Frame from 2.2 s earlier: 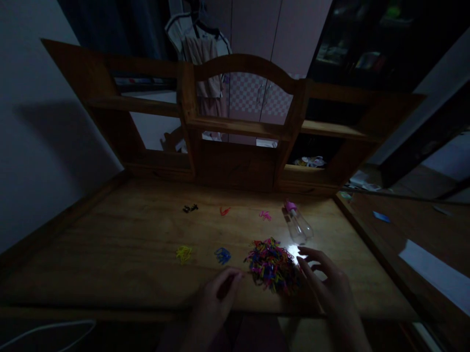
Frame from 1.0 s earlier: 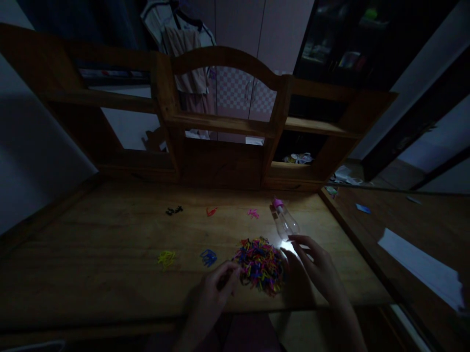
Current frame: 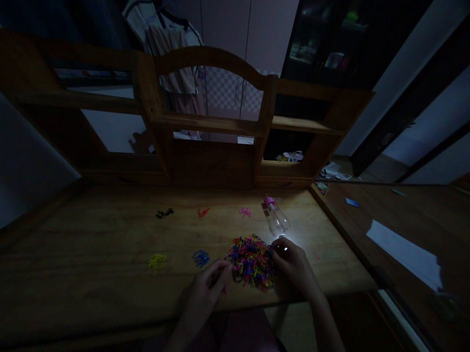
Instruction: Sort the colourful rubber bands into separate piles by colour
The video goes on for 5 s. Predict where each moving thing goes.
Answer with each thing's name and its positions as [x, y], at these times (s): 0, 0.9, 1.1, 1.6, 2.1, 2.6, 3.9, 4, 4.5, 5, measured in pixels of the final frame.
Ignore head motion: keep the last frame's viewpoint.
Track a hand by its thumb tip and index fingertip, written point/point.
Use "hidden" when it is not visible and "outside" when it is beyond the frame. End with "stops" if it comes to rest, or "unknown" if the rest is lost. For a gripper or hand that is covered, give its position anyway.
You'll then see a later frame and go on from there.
left hand: [232, 268]/[234, 273] [232, 268]/[234, 272] [232, 268]/[234, 273] [232, 268]/[234, 273] [231, 267]/[233, 271] [224, 256]/[229, 253] [237, 247]/[244, 243] [238, 246]/[244, 241] [244, 243]/[244, 239] [241, 241]/[240, 238]
right hand: [274, 251]/[273, 252] [273, 250]/[272, 249] [275, 249]/[271, 243] [260, 261]/[258, 261] [245, 247]/[242, 251] [246, 243]/[247, 245] [271, 232]/[266, 230] [271, 233]/[266, 230] [269, 239]/[265, 234] [263, 243]/[256, 235]

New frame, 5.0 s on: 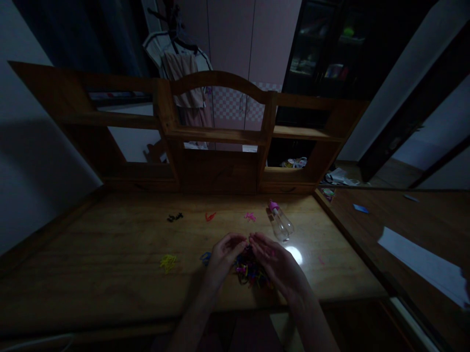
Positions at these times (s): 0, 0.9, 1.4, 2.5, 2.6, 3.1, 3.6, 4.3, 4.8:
small bunch of pink rubber bands: hidden hidden hidden [261, 259] [262, 266] [264, 231] [250, 220] hidden hidden
left hand: [246, 243]/[245, 240] [247, 244]/[245, 241] [250, 245]/[248, 243] [260, 252]/[264, 250] [265, 255]/[270, 253] [229, 257]/[240, 257] [233, 261]/[239, 260] [236, 268]/[242, 262] [237, 265]/[242, 261]
right hand: [267, 244]/[261, 237] [259, 246]/[258, 241] [253, 252]/[252, 246] [268, 247]/[262, 239] [265, 246]/[259, 239] [269, 217]/[263, 216] [272, 195]/[262, 194] [303, 249]/[294, 246] [302, 255]/[295, 254]

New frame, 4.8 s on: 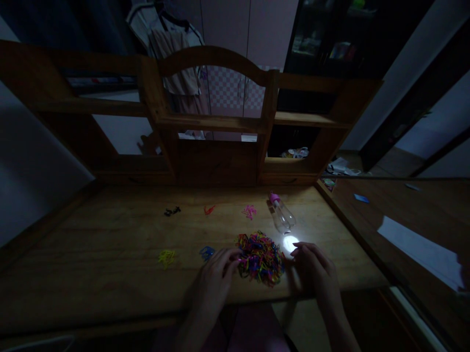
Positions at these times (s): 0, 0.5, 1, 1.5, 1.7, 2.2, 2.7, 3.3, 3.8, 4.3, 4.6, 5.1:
pink rubber band: hidden hidden hidden [246, 244] [245, 244] [250, 210] hidden hidden hidden hidden hidden hidden
left hand: [237, 260]/[243, 255] [254, 258]/[257, 256] [252, 258]/[256, 258] [247, 242]/[247, 242] [246, 241]/[248, 239] [250, 208]/[255, 206] [253, 212]/[258, 213] [274, 254]/[274, 255] [259, 235]/[260, 237] [262, 237]/[263, 239] [262, 233]/[265, 236] [266, 235]/[262, 237]

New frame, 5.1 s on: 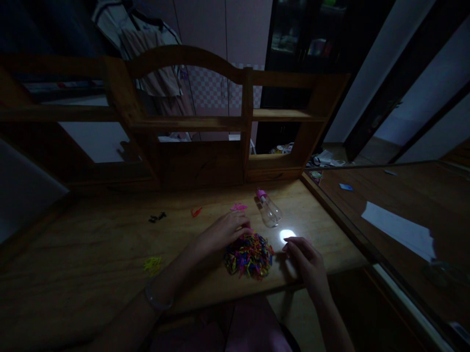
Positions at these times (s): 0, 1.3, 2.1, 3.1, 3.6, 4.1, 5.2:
right hand: [292, 243]/[287, 242] [279, 245]/[273, 247] [253, 277]/[248, 280] [255, 245]/[248, 241] [251, 240]/[250, 242] [257, 240]/[257, 243] [267, 240]/[266, 244]

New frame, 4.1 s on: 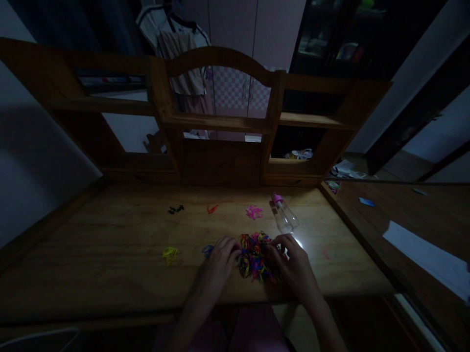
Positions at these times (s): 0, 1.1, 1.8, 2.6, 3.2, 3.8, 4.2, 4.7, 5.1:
blue rubber band: hidden hidden hidden [253, 243] [231, 242] [188, 252] [208, 253] hidden hidden
left hand: [239, 250]/[242, 252] [239, 246]/[241, 248] [234, 254]/[235, 257] [247, 245]/[247, 247] [226, 244]/[224, 245] [184, 253]/[183, 254] [205, 253]/[203, 252] [250, 267]/[247, 271] [241, 259]/[242, 262]
right hand: [273, 246]/[273, 249] [284, 248]/[283, 252] [286, 250]/[283, 254] [257, 253]/[254, 249] [269, 251]/[265, 246] [282, 249]/[277, 247] [287, 251]/[282, 249] [278, 253]/[273, 247] [262, 250]/[259, 244]

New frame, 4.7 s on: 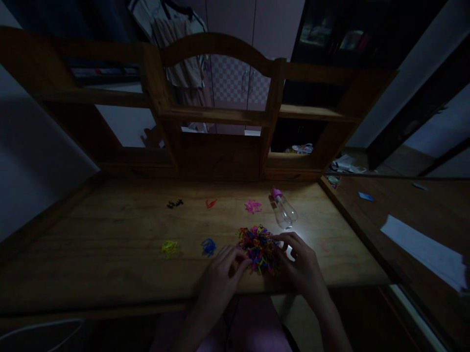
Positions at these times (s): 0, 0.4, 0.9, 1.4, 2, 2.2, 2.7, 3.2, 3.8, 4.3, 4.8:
blue rubber band: hidden hidden hidden [262, 240] [265, 247] [265, 244] [265, 242] [264, 242] [272, 243] [271, 238] [266, 242]
left hand: [248, 259]/[246, 264] [239, 252]/[241, 255] [241, 251]/[242, 251] [256, 243]/[258, 243] [261, 251]/[274, 245] [260, 249]/[271, 243] [260, 246]/[263, 240] [260, 245]/[261, 242] [254, 239]/[253, 238] [244, 237]/[246, 234] [261, 243]/[266, 241]
right hand: [276, 246]/[271, 240] [261, 243]/[258, 238] [268, 239]/[268, 237] [267, 245]/[267, 242] [267, 250]/[265, 246] [268, 249]/[264, 245] [271, 246]/[268, 244] [268, 247]/[266, 249] [274, 245]/[273, 250] [277, 243]/[275, 245] [271, 246]/[270, 248]

